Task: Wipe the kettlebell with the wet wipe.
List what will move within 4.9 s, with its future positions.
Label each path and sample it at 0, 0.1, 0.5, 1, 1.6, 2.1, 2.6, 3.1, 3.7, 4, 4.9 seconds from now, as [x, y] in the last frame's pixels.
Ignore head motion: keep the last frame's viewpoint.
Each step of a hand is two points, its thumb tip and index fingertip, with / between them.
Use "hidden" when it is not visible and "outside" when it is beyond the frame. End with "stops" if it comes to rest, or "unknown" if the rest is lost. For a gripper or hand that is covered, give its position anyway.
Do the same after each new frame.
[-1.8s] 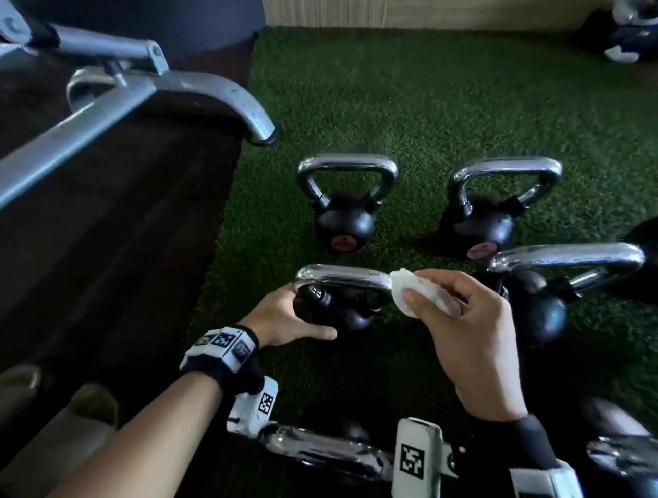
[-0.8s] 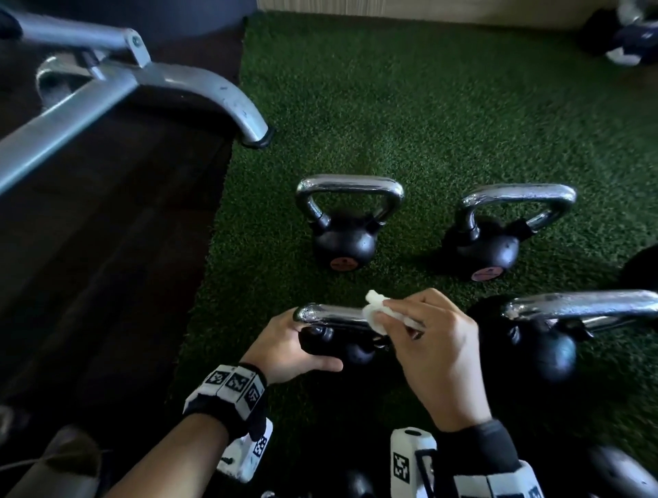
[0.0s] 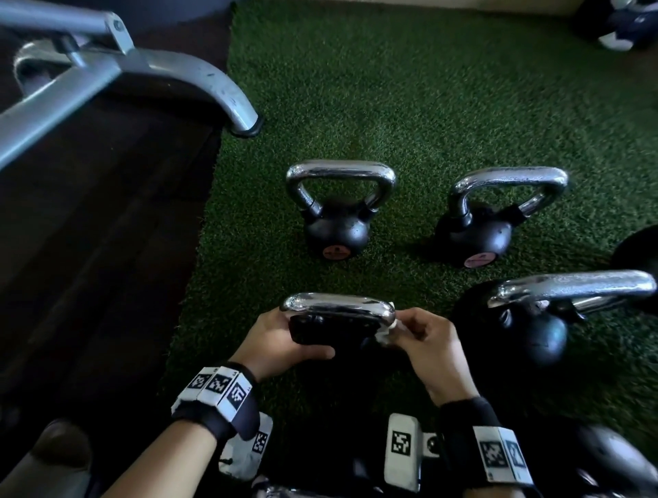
white wet wipe: [386, 332] [385, 332] [383, 288] [335, 270] [324, 300] [288, 306] [304, 315] [325, 283] [333, 263] [329, 286] [322, 331]
left hand: [333, 356]/[325, 314] [316, 357]/[320, 317] [328, 244]/[342, 236] [330, 271]/[339, 249] [313, 308]/[321, 287] [275, 311]/[283, 293] [300, 312]/[304, 300] [326, 292]/[327, 279] [321, 272]/[325, 256] [325, 294]/[324, 285] [322, 341]/[319, 328]
right hand: [384, 329]/[384, 323] [387, 329]/[386, 322] [389, 299]/[398, 289] [405, 313]/[422, 287] [354, 340]/[370, 317] [352, 337]/[362, 322] [354, 347]/[369, 338] [340, 325]/[348, 294] [342, 325]/[352, 297] [344, 324]/[350, 296] [348, 322]/[353, 296]

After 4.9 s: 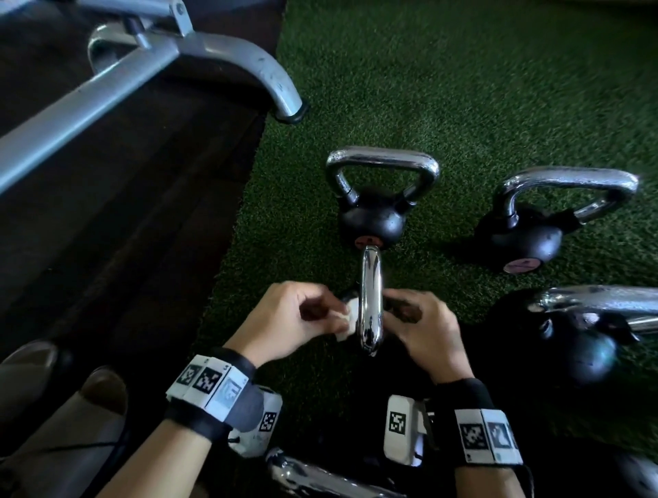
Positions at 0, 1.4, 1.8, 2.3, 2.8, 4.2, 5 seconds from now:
white wet wipe: [349, 317] [382, 263] [372, 240] [365, 264] [357, 294] [369, 285] [355, 267]
small black kettlebell with chrome handle: [369, 306] [368, 304] [363, 301] [355, 295] [349, 288] [358, 302] [363, 304]
left hand: [348, 327]/[345, 314] [382, 339]/[361, 278] [375, 340]/[359, 282] [371, 333]/[368, 301] [369, 330]/[359, 316] [365, 349]/[366, 293] [367, 349]/[362, 279]
right hand: [374, 313]/[382, 287] [378, 268]/[379, 251] [379, 253]/[375, 234] [369, 277]/[360, 258] [354, 303]/[355, 286] [357, 300]/[372, 280] [375, 265]/[384, 274]

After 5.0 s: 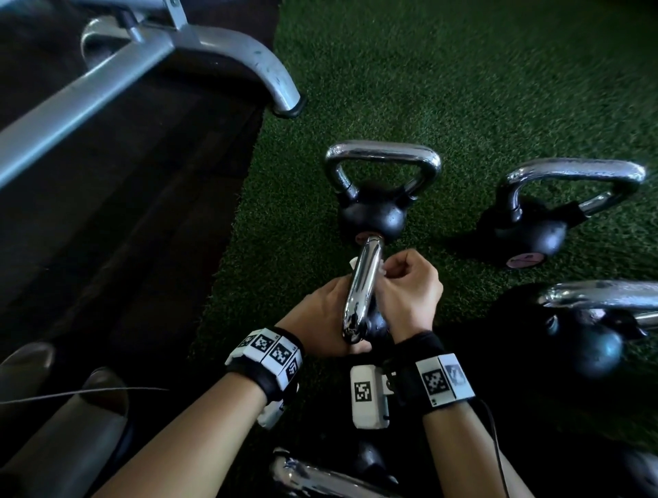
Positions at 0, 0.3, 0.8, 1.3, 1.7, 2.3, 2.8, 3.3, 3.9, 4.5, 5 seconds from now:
white wet wipe: [356, 264] [383, 278] [383, 320] [424, 297] [439, 248] [441, 136] [388, 134] [415, 139] [442, 172] [445, 165] [390, 126]
left hand: [369, 347]/[364, 276] [344, 342]/[363, 285] [357, 267]/[388, 269] [337, 298]/[336, 269] [304, 246]/[319, 234] [319, 212]/[319, 194] [362, 210]/[346, 193] [371, 203]/[350, 192] [372, 199]/[357, 191] [351, 171]/[359, 177] [391, 107]/[409, 110]
right hand: [376, 262]/[385, 271] [379, 272]/[389, 274] [339, 338]/[359, 320] [399, 311]/[404, 279] [426, 272]/[419, 236] [438, 152]/[439, 125] [395, 145]/[391, 127] [429, 159]/[414, 148] [447, 169]/[436, 173] [450, 163]/[452, 164] [390, 116]/[400, 111]

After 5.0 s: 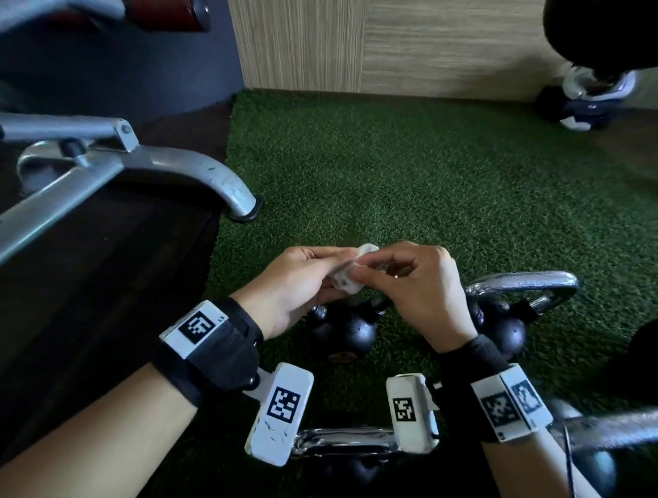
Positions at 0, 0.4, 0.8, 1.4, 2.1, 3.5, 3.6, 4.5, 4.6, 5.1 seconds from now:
white wet wipe: [353, 271] [359, 269] [322, 266] [288, 291] [296, 305] [330, 254] [332, 256] [335, 329] [334, 342] [324, 336]
small black kettlebell with chrome handle: [343, 321] [343, 321] [351, 316] [345, 314] [346, 315] [341, 306] stops
left hand: [352, 253]/[368, 251] [350, 266]/[360, 248] [316, 265]/[323, 250] [283, 284]/[290, 271] [308, 303]/[307, 302] [323, 258]/[327, 245] [328, 258]/[328, 246] [335, 337]/[331, 331] [338, 348]/[335, 342] [328, 336]/[329, 329]
right hand: [353, 266]/[361, 259] [377, 326]/[385, 298] [364, 322]/[372, 295] [359, 321]/[370, 304] [364, 329]/[372, 311] [348, 323]/[352, 294] [348, 323]/[352, 295] [349, 327]/[353, 299] [349, 327]/[352, 299] [364, 329]/[364, 308]

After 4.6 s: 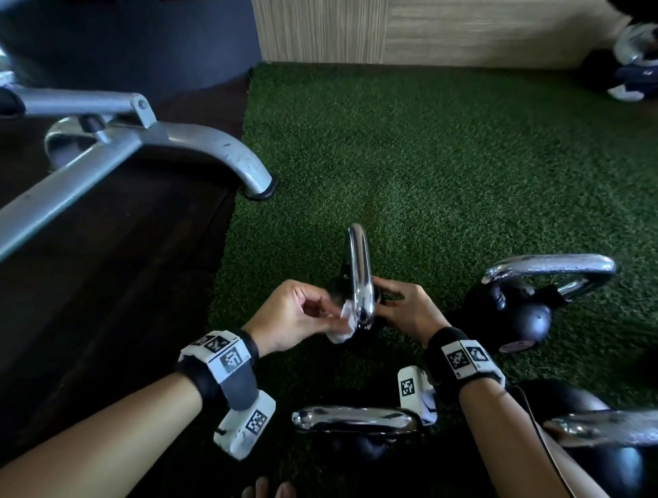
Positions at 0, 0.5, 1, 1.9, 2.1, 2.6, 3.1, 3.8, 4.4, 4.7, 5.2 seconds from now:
white wet wipe: [344, 321] [335, 315] [341, 247] [391, 258] [378, 262] [377, 252] [374, 233] [358, 257] [348, 281] [351, 303] [354, 301]
small black kettlebell with chrome handle: [359, 285] [358, 287] [354, 299] [359, 288] [353, 287] [353, 288] [354, 283] [352, 280] [347, 279] [349, 286] [349, 289]
left hand: [349, 327]/[346, 321] [339, 315]/[341, 308] [336, 238]/[338, 241] [374, 315]/[359, 277] [359, 324]/[352, 274] [355, 338]/[352, 279] [355, 327]/[352, 279] [356, 315]/[352, 282] [353, 323]/[358, 281] [350, 335]/[355, 285] [351, 338]/[352, 285]
right hand: [361, 307]/[366, 279] [377, 310]/[377, 289] [344, 265]/[351, 228] [391, 259]/[397, 249] [375, 264]/[383, 258] [368, 253]/[374, 241] [376, 234]/[369, 217] [351, 258]/[357, 252] [347, 291]/[344, 280] [345, 307]/[339, 301] [346, 304]/[337, 300]

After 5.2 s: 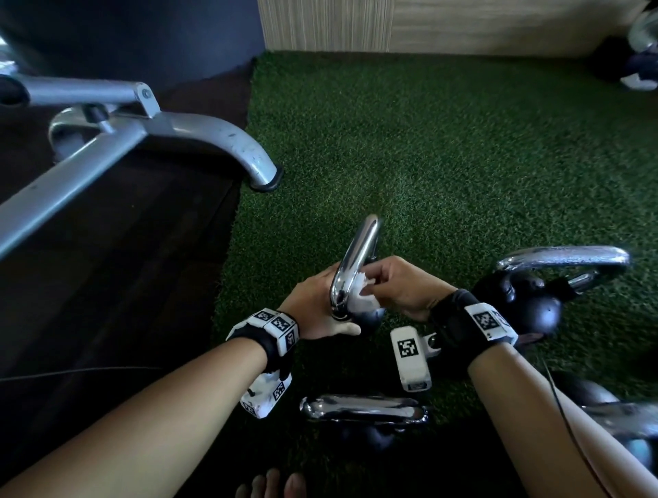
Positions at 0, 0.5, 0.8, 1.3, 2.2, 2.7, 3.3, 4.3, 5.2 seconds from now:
white wet wipe: [363, 293] [371, 266] [373, 262] [388, 232] [393, 222] [395, 237] [481, 246] outside [650, 246]
left hand: [358, 329]/[360, 276] [359, 330]/[357, 270] [362, 333]/[360, 268] [360, 332]/[355, 272] [336, 329]/[354, 257] [339, 301]/[364, 243] [340, 253]/[361, 206] [525, 305]/[480, 286] [525, 308]/[482, 285]
right hand: [354, 296]/[345, 291] [361, 275]/[369, 265] [359, 280]/[370, 267] [373, 238]/[382, 238] [396, 228]/[400, 216] [398, 235]/[383, 219] [476, 247]/[473, 231] outside/[652, 212] [628, 254]/[626, 242]

